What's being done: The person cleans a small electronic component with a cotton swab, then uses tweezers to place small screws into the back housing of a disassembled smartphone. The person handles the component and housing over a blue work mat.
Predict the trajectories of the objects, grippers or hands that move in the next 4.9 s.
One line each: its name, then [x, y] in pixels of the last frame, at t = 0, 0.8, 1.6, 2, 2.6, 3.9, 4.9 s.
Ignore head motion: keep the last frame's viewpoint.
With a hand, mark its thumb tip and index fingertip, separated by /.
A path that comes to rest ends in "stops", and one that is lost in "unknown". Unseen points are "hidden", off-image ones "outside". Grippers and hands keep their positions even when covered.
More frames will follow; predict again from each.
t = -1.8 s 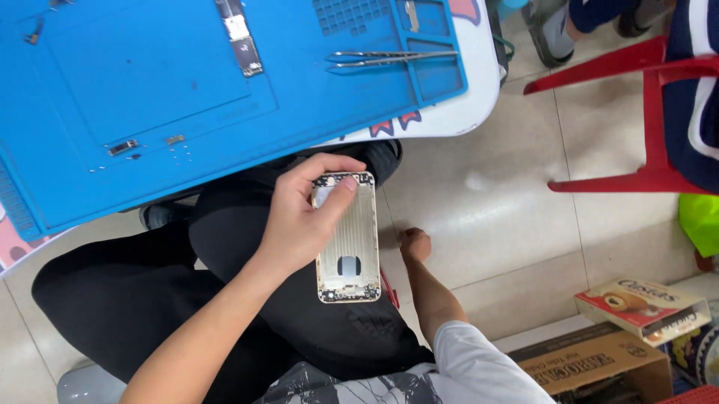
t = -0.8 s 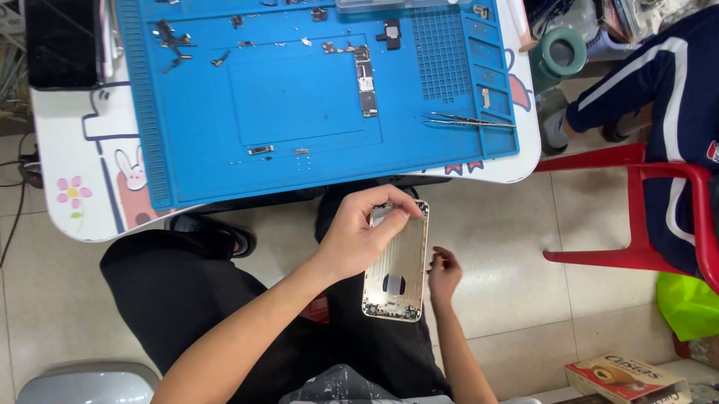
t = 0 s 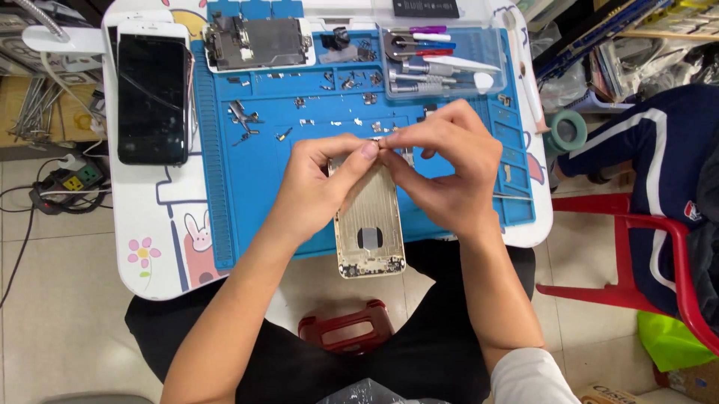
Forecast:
gold smartphone back housing: [367, 211] [341, 197] [333, 198] [333, 204] [338, 204] [331, 192] [341, 205]
curved metal tweezers: hidden [499, 198] [395, 152] [389, 163] [393, 158] [388, 158] [402, 154]
left hand: [378, 150]/[393, 159] [347, 150]/[358, 155] [341, 151]/[353, 149] [347, 141]/[361, 144] [344, 144]/[360, 146] [342, 153]/[349, 147] [338, 160]/[349, 132]
right hand: [386, 142]/[382, 146] [488, 209]/[499, 198] [382, 150]/[380, 141] [377, 159]/[376, 153] [378, 153]/[377, 149] [377, 156]/[374, 151] [382, 151]/[381, 147]

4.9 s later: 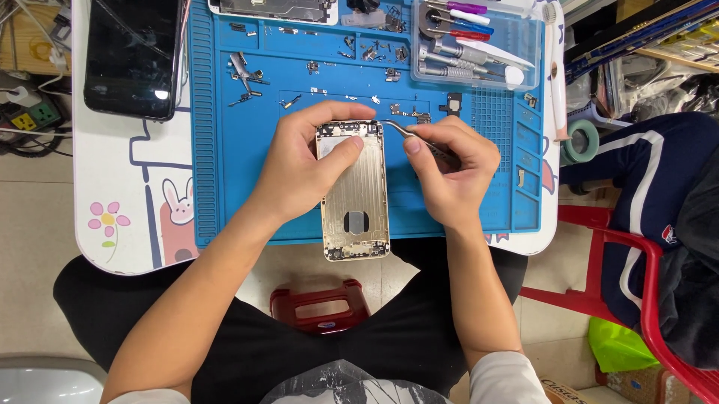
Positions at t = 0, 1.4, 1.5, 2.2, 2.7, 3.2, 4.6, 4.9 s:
gold smartphone back housing: [353, 191] [344, 189] [344, 190] [345, 191] [343, 191] [339, 192] [341, 188] [336, 193]
curved metal tweezers: [420, 140] [400, 145] [400, 146] [396, 146] [396, 147] [396, 150] [400, 156] [397, 162]
left hand: [356, 138]/[374, 108] [355, 126]/[368, 114] [354, 126]/[369, 110] [357, 131]/[378, 115] [357, 134]/[377, 118] [355, 138]/[366, 126] [356, 141]/[358, 134] [358, 144]/[358, 142]
right hand: [406, 135]/[405, 130] [401, 147]/[403, 141] [401, 147]/[402, 140] [399, 144]/[397, 141] [398, 147]/[397, 143] [398, 149]/[396, 146] [377, 151]/[373, 165] [374, 158]/[373, 167]

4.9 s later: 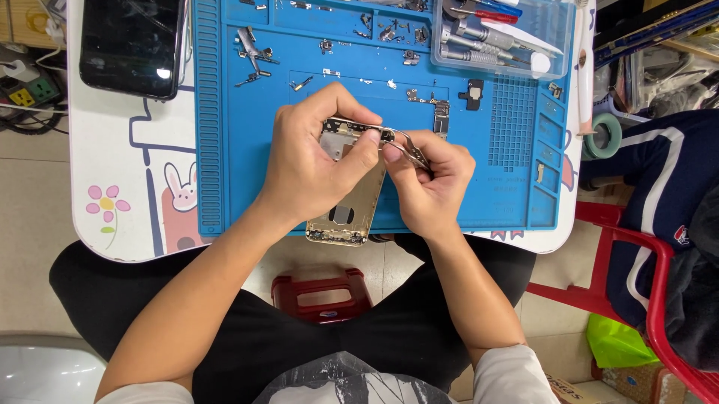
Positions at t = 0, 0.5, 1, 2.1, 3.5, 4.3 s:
gold smartphone back housing: [348, 183] [349, 184] [349, 185] [347, 186] [341, 220] [345, 191]
curved metal tweezers: [413, 151] [414, 153] [414, 154] [413, 153] [418, 122] [419, 160]
left hand: [374, 131]/[374, 129] [372, 135]/[371, 132] [376, 133]/[374, 132] [379, 140]/[374, 136] [367, 129]/[398, 127] [386, 150]/[384, 153]
right hand: [389, 146]/[387, 156] [389, 147]/[385, 154] [390, 147]/[388, 157] [391, 148]/[390, 163] [403, 145]/[407, 183] [400, 161]/[408, 183]

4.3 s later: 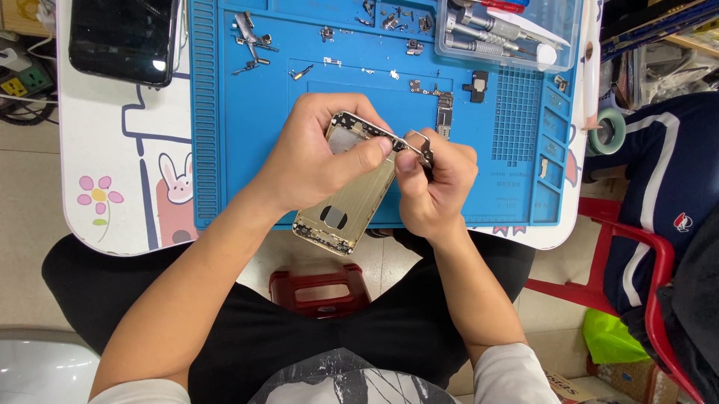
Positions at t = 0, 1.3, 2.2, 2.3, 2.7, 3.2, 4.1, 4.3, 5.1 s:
gold smartphone back housing: [348, 184] [349, 180] [358, 191] [358, 193] [320, 146] [342, 206] [327, 166] [336, 155] [361, 155]
curved metal tweezers: [425, 153] [422, 149] [431, 156] [432, 147] [437, 101] outside [382, 3] [415, 85] [432, 108]
left hand: [391, 142]/[388, 146] [390, 141]/[370, 145] [400, 155]/[386, 154] [395, 146]/[385, 135] [310, 89]/[299, 59] [350, 140]/[356, 142] [331, 96]/[354, 103] [348, 86]/[368, 81] [376, 88]/[394, 90]
right hand: [406, 153]/[412, 177] [403, 139]/[402, 145] [413, 146]/[407, 147] [409, 141]/[412, 131] [431, 107]/[433, 99] [297, 0]/outside [390, 13]/[382, 4] [434, 90]/[424, 77] [445, 106]/[432, 101]

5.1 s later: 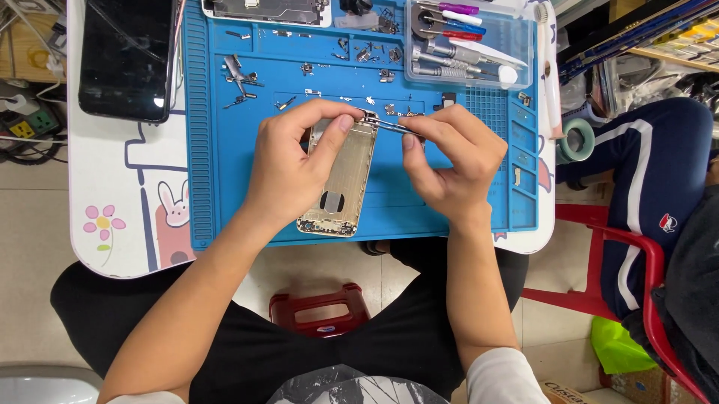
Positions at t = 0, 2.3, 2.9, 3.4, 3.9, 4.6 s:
gold smartphone back housing: [338, 174] [326, 183] [328, 180] stops
curved metal tweezers: [398, 129] hidden hidden hidden [389, 125] [381, 130]
left hand: [347, 116]/[364, 116] [329, 117]/[338, 111] [333, 116]/[342, 110] [337, 118]/[345, 113] [335, 118]/[345, 113] [338, 125]/[351, 111]

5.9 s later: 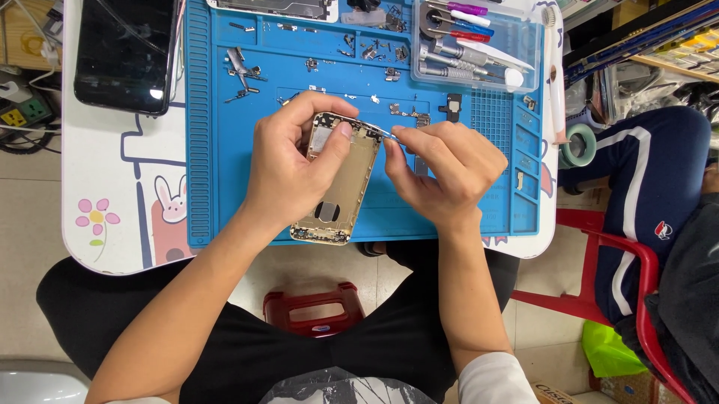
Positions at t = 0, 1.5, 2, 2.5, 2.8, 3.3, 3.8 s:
gold smartphone back housing: [336, 180] [328, 179] [325, 178] stops
curved metal tweezers: [389, 135] hidden hidden hidden [674, 142] [502, 194] hidden
left hand: [342, 126]/[354, 116] [332, 112]/[344, 110] [334, 109]/[343, 108] [330, 109]/[341, 107] [329, 110]/[340, 107] [329, 116]/[340, 110] [329, 110]/[341, 108]

